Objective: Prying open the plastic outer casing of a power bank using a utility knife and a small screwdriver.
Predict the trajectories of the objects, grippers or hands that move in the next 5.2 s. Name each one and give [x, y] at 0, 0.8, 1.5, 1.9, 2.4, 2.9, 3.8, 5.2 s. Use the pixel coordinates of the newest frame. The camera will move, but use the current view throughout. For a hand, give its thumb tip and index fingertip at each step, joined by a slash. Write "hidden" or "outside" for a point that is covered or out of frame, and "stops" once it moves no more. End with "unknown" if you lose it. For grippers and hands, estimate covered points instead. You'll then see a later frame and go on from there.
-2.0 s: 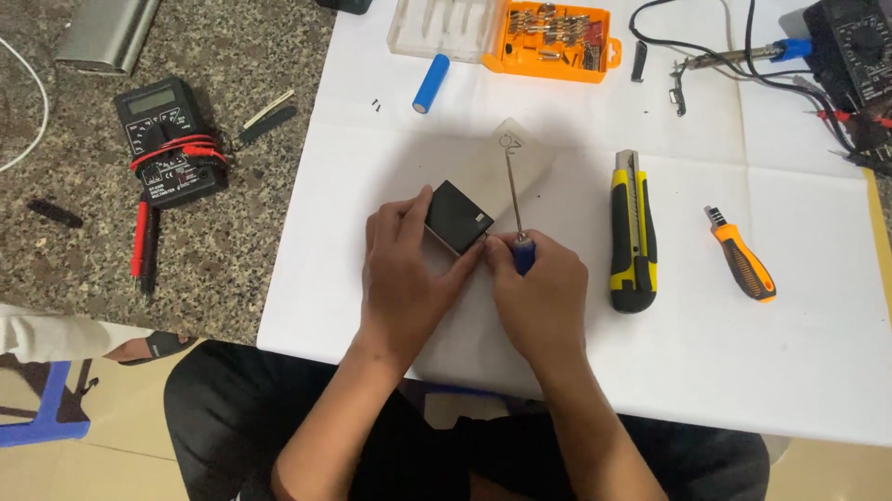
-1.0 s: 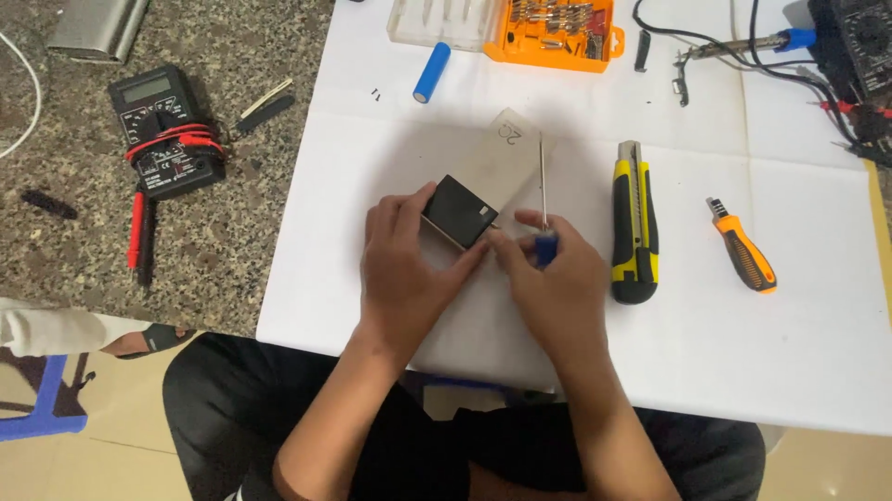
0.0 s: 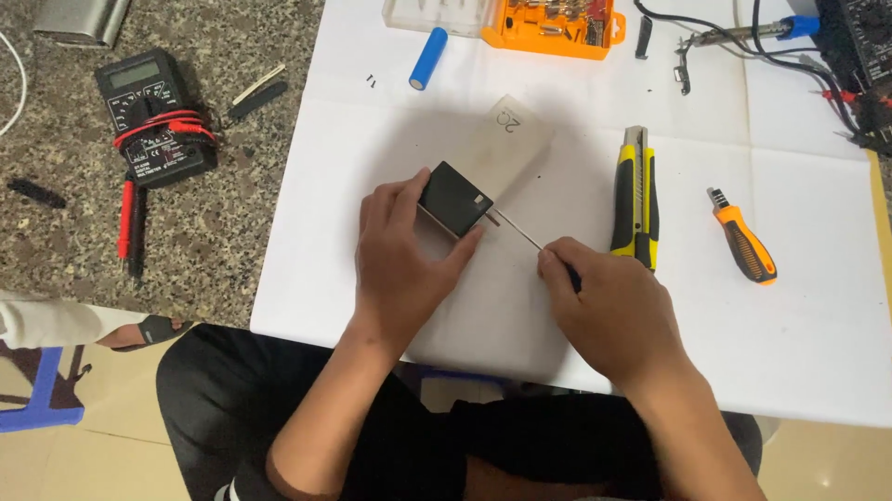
white power bank: [486, 166] [486, 167] [470, 146] [477, 165] [468, 153] [470, 154] [472, 162] [457, 213]
black cover panel: [454, 198] [453, 200] [432, 178] [440, 192] [434, 183] [435, 183] [440, 184] [461, 161]
blue-handled screwdriver: [541, 249] [536, 250] [510, 223] [495, 218] [530, 214] [510, 216] [604, 219] [517, 260]
small metal screwdriver bit: [492, 218] [491, 221] [462, 191] [563, 213] [706, 245] stops
left hand: [477, 229]/[426, 170] [475, 229]/[427, 175] [455, 206]/[410, 156] [463, 235]/[422, 165] [460, 213]/[412, 152] [458, 216]/[411, 146] [460, 216]/[420, 150] [473, 228]/[427, 143]
right hand: [551, 258]/[549, 282] [544, 260]/[550, 273] [518, 236]/[517, 240] [507, 234]/[511, 244] [533, 224]/[537, 234] [509, 224]/[514, 226] [569, 196]/[575, 166] [473, 269]/[495, 281]

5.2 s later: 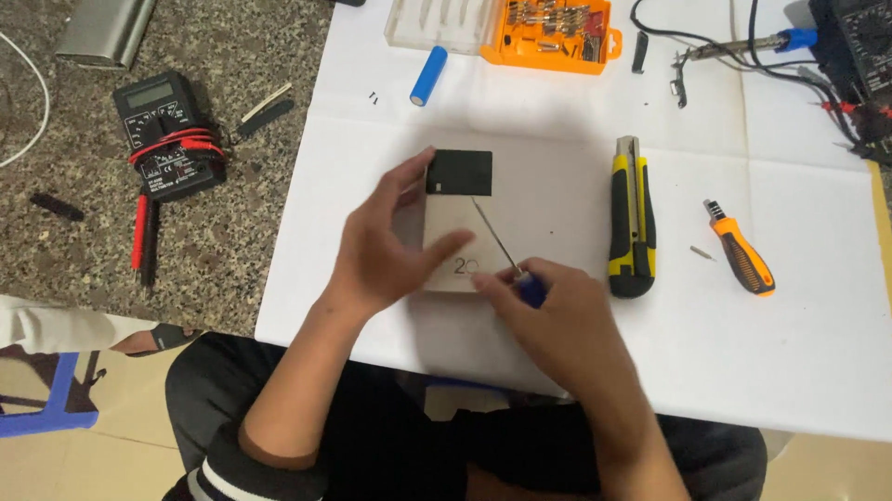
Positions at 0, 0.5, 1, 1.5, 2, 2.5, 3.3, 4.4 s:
white power bank: [457, 223] [470, 225] [478, 221] stops
black cover panel: [460, 173] [482, 179] [510, 199] [511, 200] stops
blue-handled screwdriver: [516, 269] [553, 258] [561, 277] [553, 280] [560, 274] [583, 269] [577, 272] [575, 264]
left hand: [472, 237]/[428, 155] [483, 241]/[422, 164] [458, 267]/[468, 168] [506, 245]/[474, 166] [523, 233]/[482, 160] [525, 236]/[487, 166] [524, 234]/[485, 172] [521, 233]/[480, 191]
right hand: [472, 277]/[495, 289] [550, 269]/[545, 242] [565, 295]/[552, 262] [564, 301]/[553, 270] [567, 294]/[557, 260] [587, 290]/[583, 252] stops

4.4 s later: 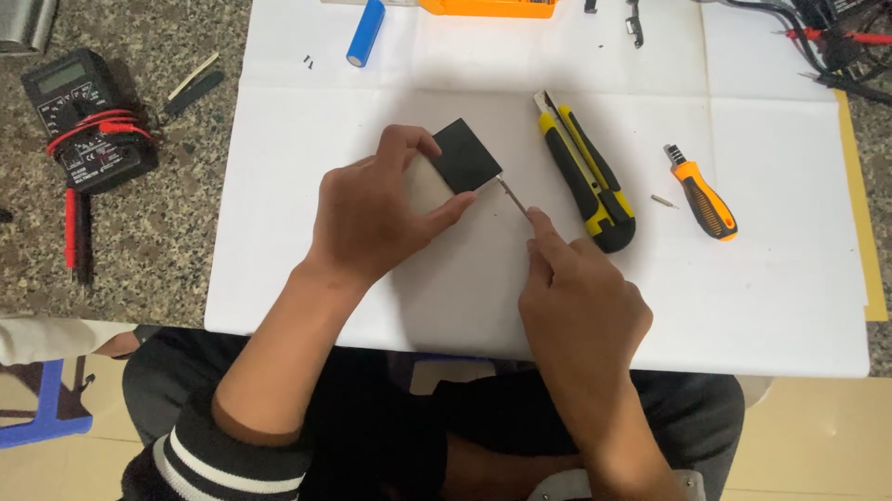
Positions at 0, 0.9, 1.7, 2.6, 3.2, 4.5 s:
white power bank: [426, 184] [426, 187] [419, 170] [413, 176] [423, 181] [400, 186]
black cover panel: [463, 156] [462, 158] [451, 141] [448, 145] [456, 155] [446, 168]
blue-handled screwdriver: [532, 223] [530, 220] [523, 203] [521, 208] [530, 224] [517, 252]
left hand: [471, 194]/[421, 151] [470, 202]/[413, 155] [457, 188]/[394, 137] [460, 192]/[400, 134] [480, 196]/[429, 110] [460, 207]/[433, 125]
right hand: [547, 251]/[535, 213] [538, 249]/[536, 209] [531, 228]/[528, 189] [530, 230]/[527, 192] [544, 251]/[535, 218] [513, 270]/[514, 242]

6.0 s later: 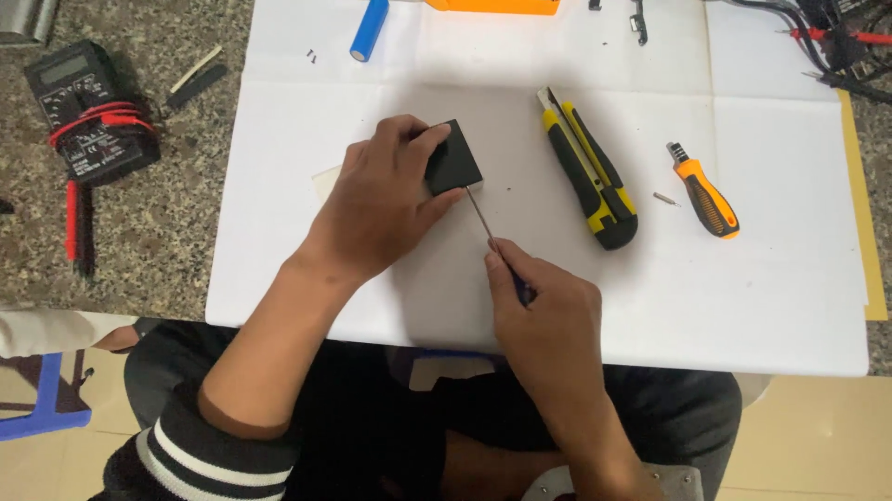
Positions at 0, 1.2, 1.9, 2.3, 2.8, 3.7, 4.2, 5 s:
white power bank: [403, 178] [398, 149] [396, 155] [398, 155] [399, 156] [401, 160] [397, 158] [407, 164]
black cover panel: [450, 157] [439, 120] [439, 125] stops
blue-handled screwdriver: [498, 249] [484, 197] [510, 199] [510, 201] [508, 205] [504, 211] [498, 204] [492, 186]
left hand: [460, 193]/[439, 128] [445, 150]/[425, 103] [443, 158]/[427, 109] [445, 160]/[431, 110] [446, 162]/[431, 114] [461, 165]/[434, 116] [444, 164]/[432, 117] [435, 192]/[433, 117]
right hand: [492, 261]/[492, 243] [484, 208]/[478, 192] [512, 215]/[504, 196] [513, 217]/[502, 200] [511, 219]/[499, 203] [507, 222]/[502, 210] [500, 218]/[496, 199] [493, 190]/[494, 172]

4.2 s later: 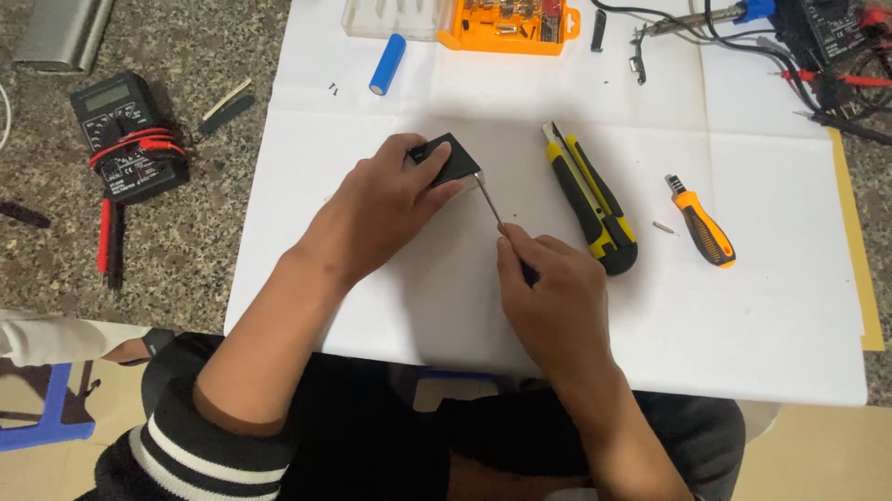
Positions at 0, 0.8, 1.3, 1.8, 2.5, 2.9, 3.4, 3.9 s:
black cover panel: [447, 160] [453, 159] [420, 125] [366, 121] [308, 143] [291, 132] stops
blue-handled screwdriver: [505, 230] [498, 213] [524, 221] [535, 211] [538, 217] stops
left hand: [454, 192]/[444, 148] [445, 217]/[445, 148] [409, 149]/[412, 142] [375, 148]/[326, 74] [318, 158]/[261, 107] [317, 150]/[246, 101] [308, 148]/[285, 116] [418, 236]/[395, 165]
right hand: [506, 243]/[502, 225] [500, 216]/[500, 200] [525, 224]/[525, 210] [535, 237]/[531, 213] stops

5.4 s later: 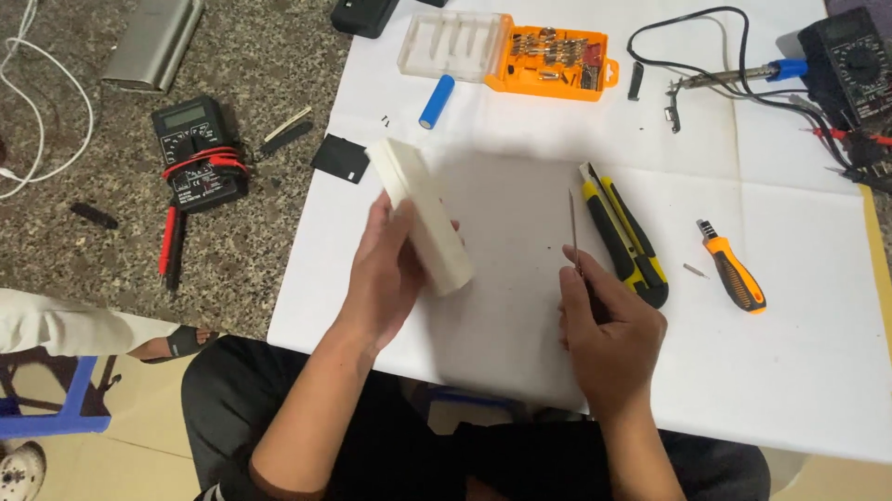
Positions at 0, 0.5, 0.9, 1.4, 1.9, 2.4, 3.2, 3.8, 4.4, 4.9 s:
white power bank: [421, 216] [451, 211] [461, 202] [471, 205] [471, 206] [462, 215] [478, 225] stops
blue-handled screwdriver: [577, 257] [576, 264] [540, 273] [521, 282] [524, 283] [557, 295] [543, 290] stops
left hand: [407, 205]/[411, 180] [465, 229]/[387, 187] [452, 219]/[417, 201] [461, 228]/[427, 207] [469, 242]/[422, 198] [457, 259]/[427, 197] [466, 264]/[436, 204] stops
right hand: [569, 274]/[568, 248] [564, 278]/[568, 248] [535, 292]/[537, 249] [522, 297]/[517, 264] [531, 296]/[521, 265] [538, 280]/[531, 252] [554, 313]/[542, 289] [555, 318]/[546, 295] stops

